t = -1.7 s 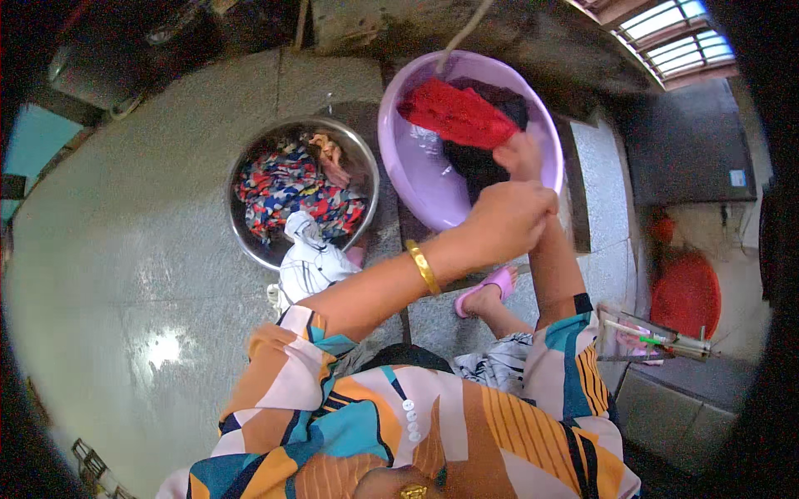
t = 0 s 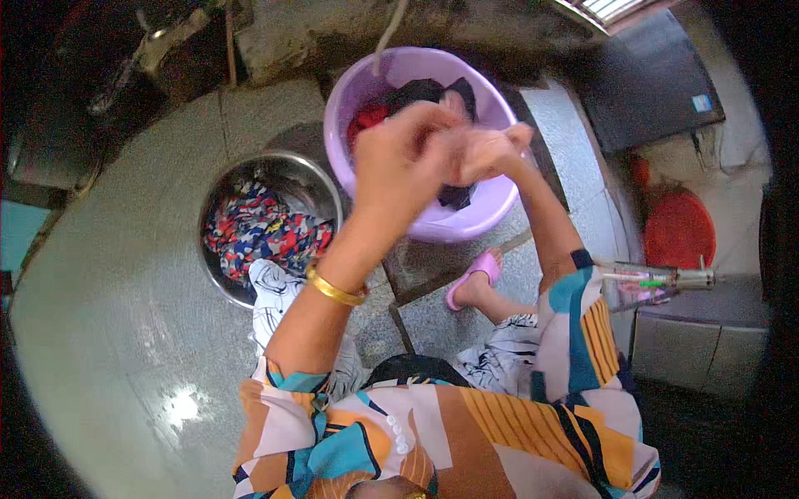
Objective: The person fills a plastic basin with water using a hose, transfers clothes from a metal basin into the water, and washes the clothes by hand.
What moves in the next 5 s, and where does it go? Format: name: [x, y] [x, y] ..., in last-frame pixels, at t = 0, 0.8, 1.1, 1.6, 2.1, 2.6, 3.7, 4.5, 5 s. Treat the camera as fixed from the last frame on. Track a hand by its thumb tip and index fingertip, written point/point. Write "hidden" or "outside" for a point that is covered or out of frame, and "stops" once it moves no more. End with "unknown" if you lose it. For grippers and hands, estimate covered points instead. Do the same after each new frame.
peach-pink garment: [469, 150] [479, 193] [464, 112] [374, 114] [374, 114] [374, 114] hidden hidden hidden
red, navy and grey camouflage-print garment: [262, 235] [262, 235] [262, 235] [262, 235] [262, 235] [237, 213] [530, 135] [593, 191] [560, 174]
left hand: [448, 136]/[455, 126] [381, 94]/[387, 86] [383, 98]/[391, 92] [443, 148]/[446, 128] [477, 195]/[471, 183] [461, 161]/[463, 150] outside [594, 124]/[581, 73] outside
right hand: [460, 136]/[456, 112] [488, 128]/[477, 126] [518, 68]/[509, 62] [464, 148]/[464, 149] [272, 242]/[276, 233] [292, 187]/[280, 182] [541, 182]/[518, 196] [645, 157]/[645, 146] [688, 116]/[684, 107]

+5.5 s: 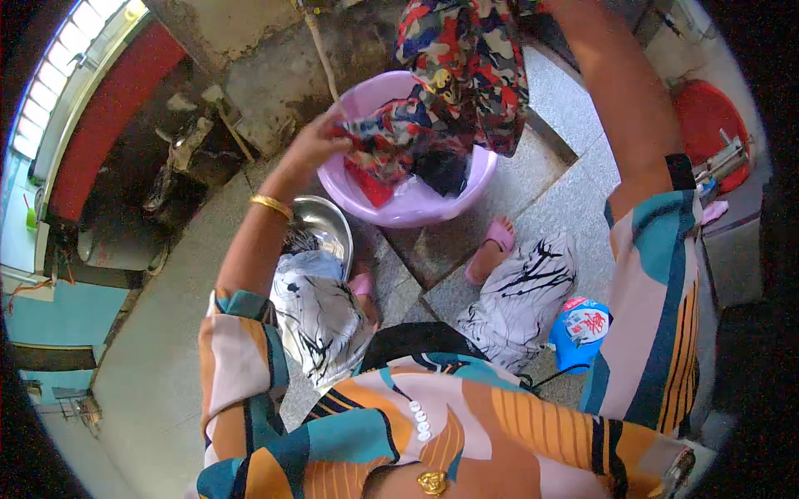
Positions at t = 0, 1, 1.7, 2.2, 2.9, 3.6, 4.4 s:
red, navy and grey camouflage-print garment: [449, 87] [419, 105] [425, 138] stops
grey-blue shirt: [310, 264] [310, 264] [310, 264] [315, 273] [245, 237] [397, 96] [421, 121]
left hand: [353, 140]/[358, 120] [360, 193]/[364, 182] [287, 284]/[281, 282] [304, 271]/[297, 284] [199, 240]/[209, 225] [211, 166]/[225, 166] [319, 154]/[322, 158]
right hand: outside [451, 54]/[446, 50] [449, 188]/[447, 188] [459, 199]/[456, 196] [409, 199]/[398, 188] [538, 52]/[517, 38] [459, 9]/outside

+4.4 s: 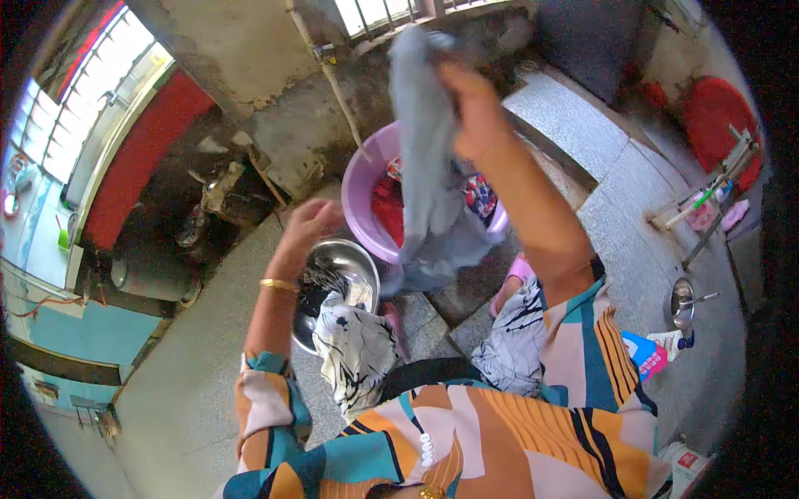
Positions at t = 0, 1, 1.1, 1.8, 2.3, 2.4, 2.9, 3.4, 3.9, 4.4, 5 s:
grey-blue shirt: [427, 168] [344, 170] [347, 169] [403, 157] [374, 132] [370, 118] [414, 160] [422, 229] stops
small cream cloth: [358, 292] [358, 292] [358, 292] [358, 292] [358, 292] [358, 292] [358, 292] [358, 292] [358, 292] [358, 292] [316, 323]
left hand: [334, 206]/[338, 210] [371, 123]/[365, 99] [379, 119]/[372, 95] [278, 194]/[294, 185] [166, 83]/[190, 79] [191, 88]/[204, 90] [271, 77]/[284, 80] [338, 153]/[332, 150] [295, 308]/[294, 305] [339, 335]/[331, 333] [307, 325]/[307, 318]
right hand: [437, 62]/[413, 54] [405, 87]/[409, 82] [402, 87]/[406, 82] outside outside outside [508, 41]/[506, 49] [452, 177]/[455, 174] [473, 246]/[472, 243] [502, 243]/[495, 236] [485, 231]/[477, 223]

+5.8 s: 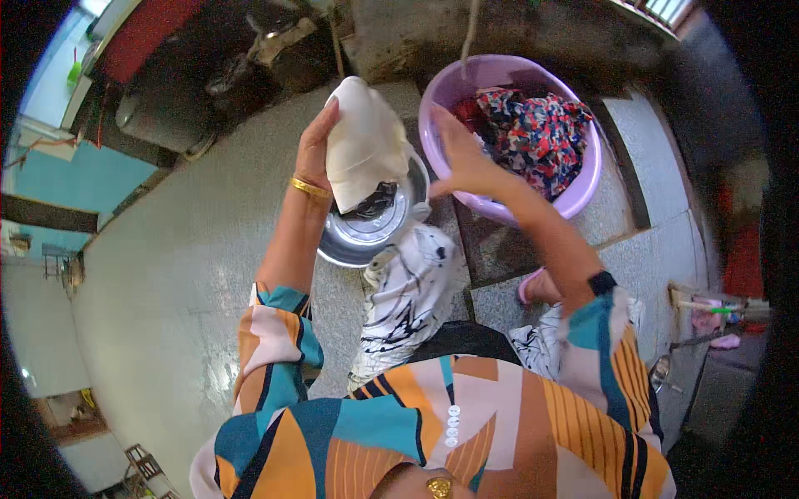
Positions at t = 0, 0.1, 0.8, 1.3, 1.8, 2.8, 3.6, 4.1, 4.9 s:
small cream cloth: [363, 143] [394, 131] [505, 249] [521, 259] [525, 257] [548, 262] [541, 238] [525, 241] [528, 243]
left hand: [336, 100]/[364, 96] [370, 83]/[399, 80] [470, 213]/[504, 222] [527, 265]/[532, 271] [524, 270]/[529, 270] [547, 259]/[556, 263] [542, 241]/[542, 244] [534, 260]/[531, 259] [517, 266]/[500, 250]
right hand: [435, 182]/[441, 106] [420, 155]/[440, 89] [525, 224]/[507, 220] [532, 248]/[515, 248] [527, 225]/[526, 224] [530, 231]/[521, 232] [517, 207]/[515, 209] [496, 236]/[501, 233] [514, 234]/[515, 235]

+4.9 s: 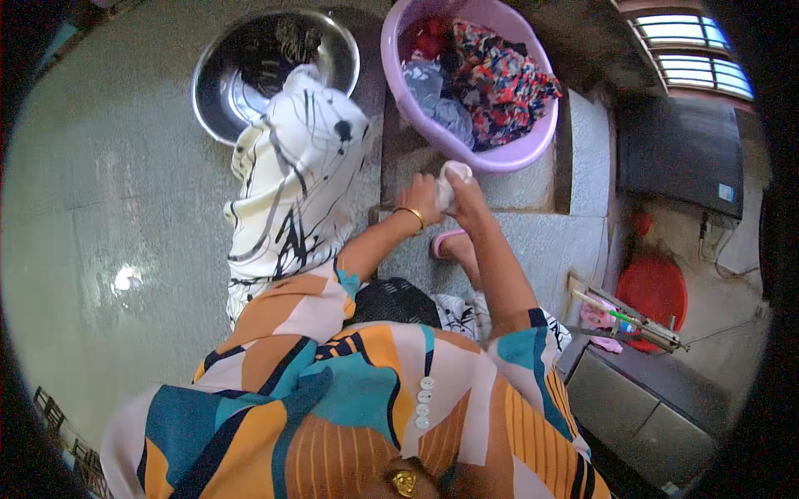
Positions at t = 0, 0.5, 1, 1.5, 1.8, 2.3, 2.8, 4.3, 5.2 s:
small cream cloth: [451, 182] [481, 62] [431, 56] stops
black and grey striped garment: [277, 52] [277, 52] [277, 52] [279, 61] [276, 46] outside [561, 121] [473, 204] [453, 203]
left hand: [444, 207]/[428, 183] [457, 137]/[454, 133] [292, 46]/[285, 40] [270, 67]/[273, 74] [261, 39]/[267, 42] outside outside [488, 183]/[500, 195] [481, 212]/[478, 207]
right hand: [451, 171]/[449, 172] [537, 69]/[529, 76] [470, 168]/[464, 164] [435, 224]/[426, 224] [430, 213]/[426, 211] [465, 152]/[474, 127] [628, 149]/[621, 129] [500, 184]/[491, 164] [460, 158]/[477, 147]

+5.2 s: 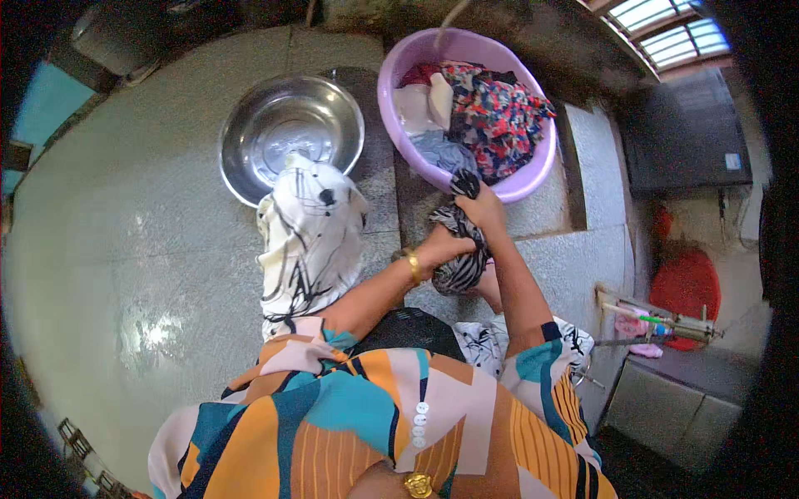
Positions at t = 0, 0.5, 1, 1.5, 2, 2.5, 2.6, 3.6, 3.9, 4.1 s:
black and grey striped garment: [458, 240] [480, 240] [464, 235] [456, 248] [485, 217] [521, 201] [533, 212] [464, 246] [504, 152] [505, 159]
left hand: [482, 243]/[481, 239] [472, 221]/[491, 204] [463, 220]/[464, 221] [462, 209]/[473, 221] [427, 174]/[479, 193] [505, 198]/[512, 168] [531, 223]/[542, 184] [457, 268]/[473, 265] [517, 115]/[513, 106] [549, 141]/[531, 119]
right hand: [459, 197]/[475, 183] [531, 200]/[495, 181] [467, 203]/[466, 189] [484, 212]/[480, 209] [470, 254]/[487, 248] [565, 210]/[553, 194] [568, 207]/[552, 190] [458, 209]/[449, 215] [474, 200]/[496, 168] [478, 194]/[487, 159]

